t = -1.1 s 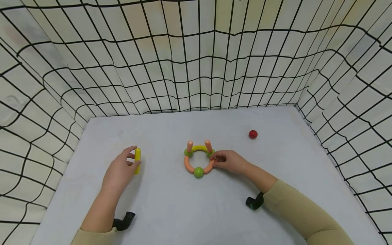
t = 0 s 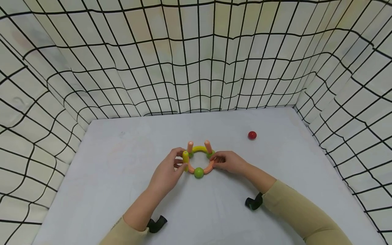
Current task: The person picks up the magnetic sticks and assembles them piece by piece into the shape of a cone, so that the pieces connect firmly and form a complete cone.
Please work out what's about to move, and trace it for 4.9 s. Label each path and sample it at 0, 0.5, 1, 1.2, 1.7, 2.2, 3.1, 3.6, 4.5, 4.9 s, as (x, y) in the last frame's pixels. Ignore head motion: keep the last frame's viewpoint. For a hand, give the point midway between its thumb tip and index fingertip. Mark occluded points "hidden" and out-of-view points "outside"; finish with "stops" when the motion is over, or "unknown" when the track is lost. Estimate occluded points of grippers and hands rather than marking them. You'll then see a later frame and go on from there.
straight yellow magnetic stick: (186, 161) (197, 162) stops
left hand: (179, 158) (190, 159) (193, 158) (193, 158) (191, 157) (181, 153) (179, 146) (184, 145) (185, 147) (187, 148)

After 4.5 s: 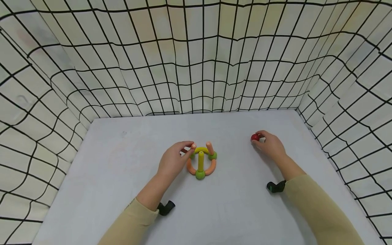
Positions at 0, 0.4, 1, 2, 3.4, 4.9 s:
red magnetic ball: (255, 138) (249, 139) (231, 140) (206, 138) (201, 142) (201, 145)
left hand: (187, 148) (189, 148) (189, 149) (189, 149) (191, 148) (193, 160)
right hand: (246, 138) (241, 139) (222, 140) (198, 138) (193, 143) (194, 146)

